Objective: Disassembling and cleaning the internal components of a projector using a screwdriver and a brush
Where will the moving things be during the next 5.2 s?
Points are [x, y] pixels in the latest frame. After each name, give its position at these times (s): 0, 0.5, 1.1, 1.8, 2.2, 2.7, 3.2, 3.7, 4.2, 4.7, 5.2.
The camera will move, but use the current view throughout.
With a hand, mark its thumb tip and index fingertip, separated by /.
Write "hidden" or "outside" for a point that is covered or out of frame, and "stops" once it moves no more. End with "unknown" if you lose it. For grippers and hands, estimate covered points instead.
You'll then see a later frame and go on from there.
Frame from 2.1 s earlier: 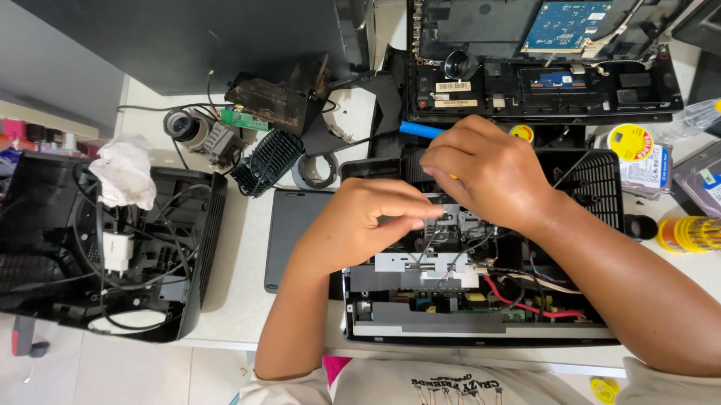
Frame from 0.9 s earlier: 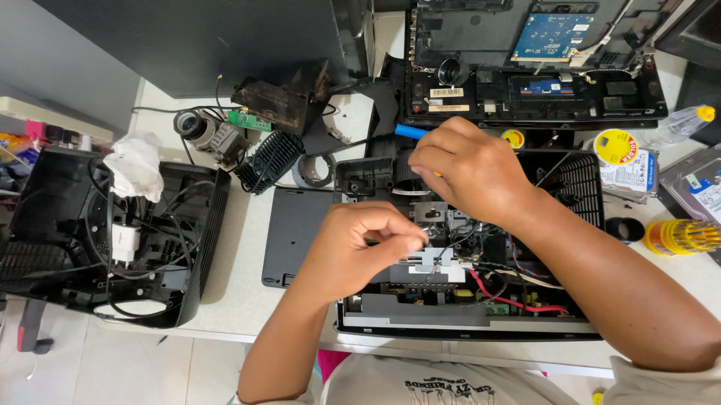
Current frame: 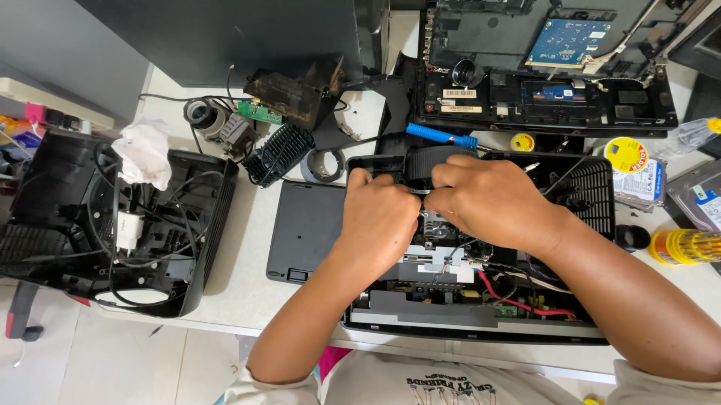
orange and black screwdriver: hidden hidden [446, 210] [439, 213] [438, 213] [433, 217] [438, 213] [440, 214] [520, 148] [420, 197] [393, 206]
left hand: [408, 207]/[397, 224] [405, 207]/[400, 219] [409, 205]/[402, 217] [410, 214]/[405, 218] [412, 210]/[404, 219] [401, 210]/[400, 223] [399, 211]/[399, 224] [400, 213]/[398, 222] [399, 196]/[402, 201] [393, 182]/[392, 190] [381, 172]/[384, 183]
right hand: [437, 202]/[447, 212] [436, 198]/[452, 215] [435, 210]/[443, 217] [431, 214]/[443, 216] [430, 214]/[442, 215] [430, 216]/[439, 217] [428, 214]/[439, 217] [428, 214]/[437, 219] [504, 173]/[477, 137] [422, 223]/[415, 185] [401, 222]/[395, 195]

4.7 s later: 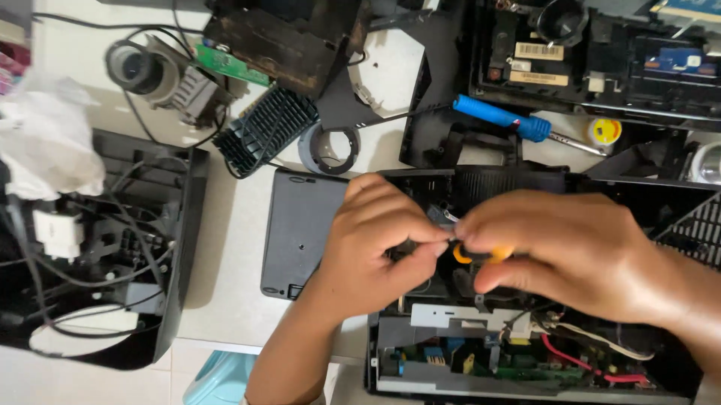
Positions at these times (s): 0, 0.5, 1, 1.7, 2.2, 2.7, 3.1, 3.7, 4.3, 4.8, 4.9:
orange and black screwdriver: [480, 254] [437, 262] [450, 257] [468, 250] [529, 257] [564, 216] [552, 222] [548, 226] [538, 224] stops
left hand: [444, 236]/[440, 245] [425, 221]/[428, 235] [428, 224]/[432, 239] [430, 229]/[431, 239] [444, 248]/[445, 259] [442, 252]/[437, 277] [432, 244]/[430, 274] [441, 244]/[434, 276] [439, 244]/[434, 270] stops
right hand: [481, 293]/[475, 238] [449, 289]/[443, 250] [448, 287]/[451, 258] [469, 271]/[482, 233] [547, 262]/[567, 206] [607, 201]/[616, 174] [585, 212]/[601, 186] [581, 214]/[592, 188] [570, 216]/[581, 187] stops

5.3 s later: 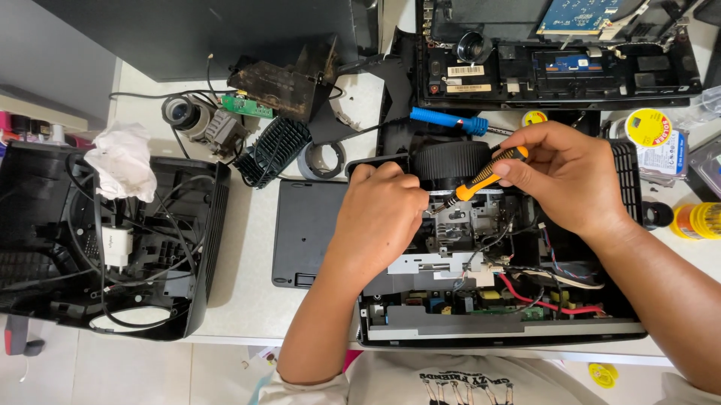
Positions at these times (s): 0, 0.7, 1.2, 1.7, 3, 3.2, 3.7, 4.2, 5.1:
orange and black screwdriver: [481, 179] [473, 186] [474, 186] [483, 182] [482, 181] [486, 180] [511, 161] [517, 159] [501, 175]
left hand: [409, 206]/[407, 224] [410, 206]/[408, 224] [408, 206]/[409, 224] [407, 206]/[407, 225] [407, 210]/[407, 227] [408, 211]/[407, 229] [427, 209]/[414, 225] [431, 220]/[412, 232] [412, 217]/[413, 236]
right hand: [497, 168]/[505, 149] [488, 184]/[493, 159] [493, 186]/[496, 158] [503, 177]/[511, 151] [500, 171]/[508, 149] [507, 166]/[514, 146] [544, 138]/[550, 125] [553, 134]/[560, 121] [526, 154]/[535, 136]

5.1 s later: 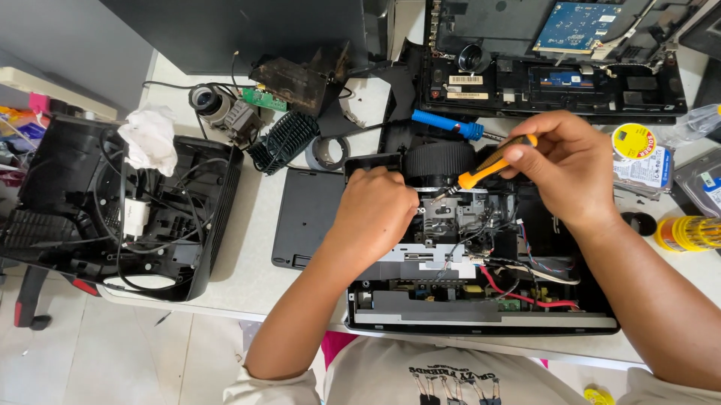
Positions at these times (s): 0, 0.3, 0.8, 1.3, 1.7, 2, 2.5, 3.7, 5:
orange and black screwdriver: [486, 169] [476, 174] [469, 175] [469, 175] [471, 175] [468, 175] [467, 175] [469, 178] [467, 193]
left hand: [404, 205]/[403, 223] [400, 206]/[400, 224] [403, 207]/[404, 220] [401, 207]/[402, 224] [398, 207]/[401, 226] [397, 207]/[401, 225] [399, 207]/[404, 224] [398, 204]/[407, 221] [402, 205]/[418, 218]
right hand: [508, 150]/[518, 135] [493, 160]/[504, 144] [484, 163]/[492, 148] [484, 162]/[493, 148] [484, 161]/[493, 148] [482, 160]/[491, 148] [480, 163]/[493, 149] [479, 171]/[495, 152] [468, 205]/[491, 172]

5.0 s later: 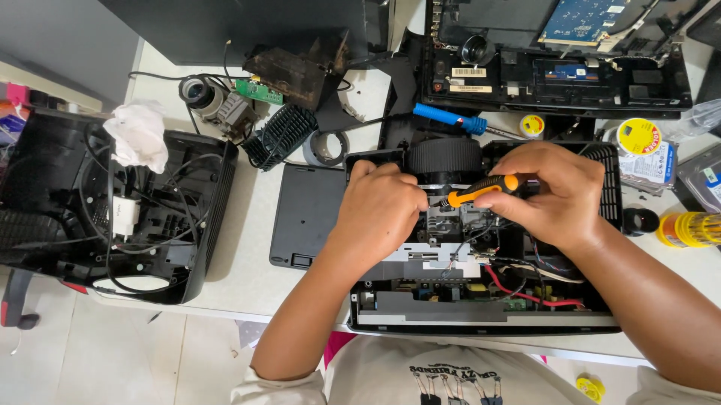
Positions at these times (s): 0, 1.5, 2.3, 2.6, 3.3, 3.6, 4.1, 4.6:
orange and black screwdriver: [474, 192] [468, 198] [450, 204] [448, 206] [429, 207] [428, 200] [435, 201] [437, 199]
right hand: [475, 205]/[500, 171] [475, 219]/[487, 182] [456, 217]/[450, 197] [451, 215]/[445, 198] [435, 204]/[417, 191] [425, 200]/[420, 187] [439, 204]/[426, 188] [447, 203]/[437, 192]

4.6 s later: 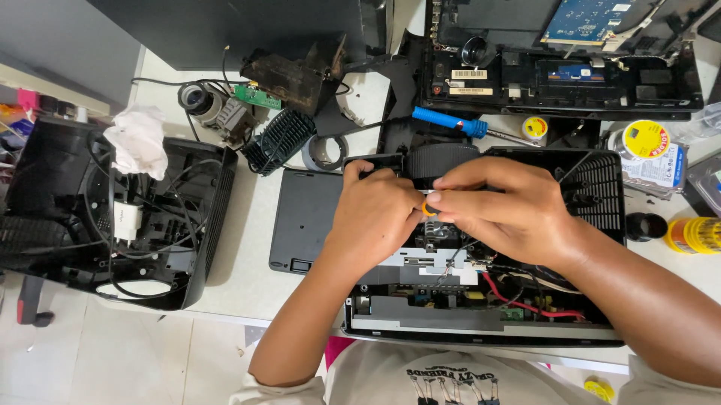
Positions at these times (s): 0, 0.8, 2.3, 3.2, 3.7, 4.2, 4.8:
orange and black screwdriver: [430, 208] [442, 199] [430, 210] [436, 209] [430, 208] [432, 207] [435, 204]
right hand: [441, 211]/[431, 201] [440, 212]/[428, 207] [444, 216]/[419, 207] [436, 220]/[434, 199] [436, 209]/[420, 198] [436, 215]/[428, 203] [429, 218]/[422, 189]

